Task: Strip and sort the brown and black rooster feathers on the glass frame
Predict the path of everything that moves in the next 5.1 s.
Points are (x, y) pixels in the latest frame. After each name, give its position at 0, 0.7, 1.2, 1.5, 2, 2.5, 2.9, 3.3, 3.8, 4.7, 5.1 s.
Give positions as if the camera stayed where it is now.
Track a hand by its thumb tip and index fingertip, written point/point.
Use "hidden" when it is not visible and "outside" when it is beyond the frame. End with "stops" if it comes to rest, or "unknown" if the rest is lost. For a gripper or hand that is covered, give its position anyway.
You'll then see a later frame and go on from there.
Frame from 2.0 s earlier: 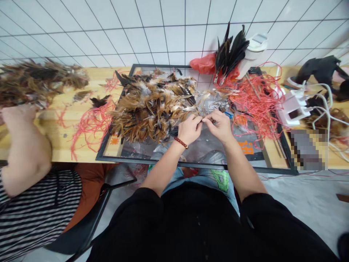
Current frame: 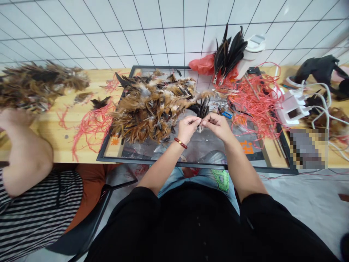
large bunch of black feathers: (201, 109) (195, 109) (194, 109) (194, 108) (192, 107) (196, 105) stops
light brown feather: (206, 108) (204, 100) (203, 99) (202, 97) (201, 96) (204, 95) (203, 97) stops
left hand: (203, 118)/(201, 121) (205, 122)/(201, 127) (201, 116)/(202, 123) (202, 119)/(203, 121) (197, 124)/(200, 114) (197, 119)/(199, 111) (199, 119)/(200, 113) (200, 118)/(198, 123) (201, 119)/(200, 119) (202, 119)/(200, 121) (201, 119)/(193, 119)
right hand: (201, 123)/(205, 124) (201, 120)/(204, 121) (201, 120)/(202, 121) (202, 119)/(204, 122) (201, 122)/(196, 114) (199, 118)/(199, 120) (202, 115)/(202, 121) (206, 114)/(208, 119) (203, 117)/(204, 121) (206, 119)/(202, 120) (206, 120)/(202, 120)

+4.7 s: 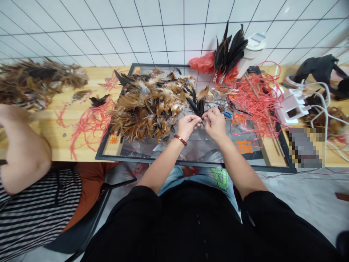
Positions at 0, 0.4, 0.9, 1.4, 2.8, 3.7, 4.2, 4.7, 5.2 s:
large bunch of black feathers: (196, 106) (196, 105) (196, 103) (197, 104) (189, 103) (214, 92) (232, 82) (229, 65) (227, 51)
light brown feather: (202, 94) (201, 94) (203, 93) (204, 94) (203, 97) (204, 108) (205, 114) stops
left hand: (202, 118)/(200, 119) (201, 117)/(194, 118) (198, 118)/(191, 116) (196, 119)/(196, 119) (198, 119)/(194, 114) (200, 119)/(201, 120) (202, 122)/(201, 121) stops
right hand: (206, 118)/(202, 118) (206, 119)/(202, 119) (206, 119)/(202, 118) (202, 118)/(197, 118) (200, 115)/(201, 117) (201, 115)/(204, 116) (211, 102)/(214, 108) unknown

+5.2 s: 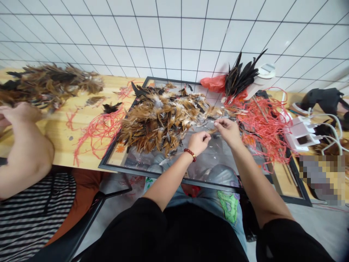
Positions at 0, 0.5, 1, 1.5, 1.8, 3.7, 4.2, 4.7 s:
small bunch of black feathers: hidden hidden (210, 129) (198, 121) (191, 116) (207, 121) (180, 114) (189, 114)
left hand: (209, 138)/(210, 139) (209, 137)/(209, 139) (205, 132)/(201, 123) unknown
right hand: (215, 124)/(214, 123) (203, 110)/(203, 110) (220, 127)/(216, 126) (212, 115)/(211, 116) (221, 102)/(223, 106) (215, 107)/(221, 112) (212, 112)/(210, 110) (207, 121)/(211, 121)

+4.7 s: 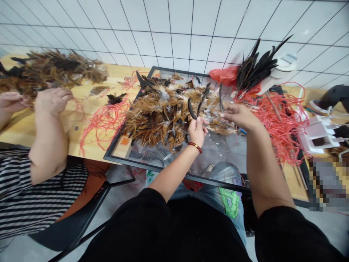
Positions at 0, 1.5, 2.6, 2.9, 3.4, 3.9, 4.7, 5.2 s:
small bunch of black feathers: (196, 108) (215, 113) (207, 109) (205, 110) (186, 104) (188, 104) (203, 105) (206, 106)
left hand: (199, 115)/(203, 120) (213, 126)/(212, 132) (211, 119)/(211, 125) (211, 119)/(210, 125) (195, 114)/(198, 120) (196, 114)/(199, 119) (203, 119)/(205, 123) (206, 119)/(207, 124)
right hand: (215, 116)/(219, 116) (215, 118)/(215, 123) (215, 119)/(214, 118) (211, 121)/(209, 122) (211, 113)/(209, 112) (223, 108)/(223, 105) (228, 140)/(226, 136) (234, 139)/(230, 136)

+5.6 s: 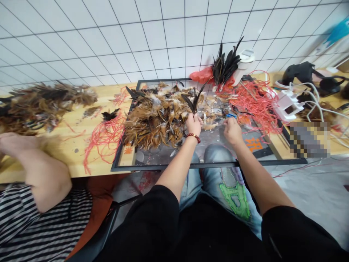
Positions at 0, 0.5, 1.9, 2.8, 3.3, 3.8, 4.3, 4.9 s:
small bunch of black feathers: (194, 102) (193, 101) (214, 111) (213, 112) (202, 102) (181, 79) (181, 91) (181, 91)
left hand: (196, 114)/(198, 118) (197, 114)/(199, 118) (205, 121)/(208, 125) (203, 120)/(206, 122) (200, 115)/(203, 120) (185, 100)/(187, 99) (210, 108)/(210, 108) (214, 140)/(216, 138)
right hand: (226, 123)/(223, 123) (224, 123)/(221, 123) (220, 111)/(216, 118) (218, 110)/(214, 116) (218, 110)/(214, 116) (215, 112)/(213, 119) (215, 111)/(214, 117) (235, 116)/(233, 115)

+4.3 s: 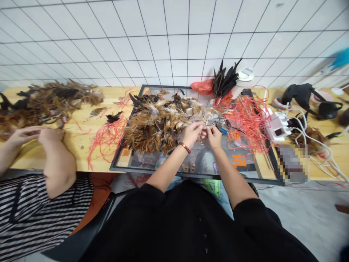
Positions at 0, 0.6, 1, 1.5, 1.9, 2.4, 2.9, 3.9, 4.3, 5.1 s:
blue-handled snips: (223, 130) (223, 130) hidden hidden hidden (256, 157) stops
small dark brown feather: hidden hidden hidden hidden (242, 136) (209, 136) (202, 135) (207, 137) stops
left hand: (202, 124)/(202, 124) (202, 153)/(205, 151) (202, 154)/(206, 153) (202, 154)/(205, 153) (211, 152)/(213, 151) (205, 140)/(203, 143) (207, 143)/(206, 146) (209, 143)/(206, 147) (210, 146)/(204, 148) (208, 147)/(205, 149)
right hand: (207, 127)/(206, 131) (226, 133)/(225, 130) unknown

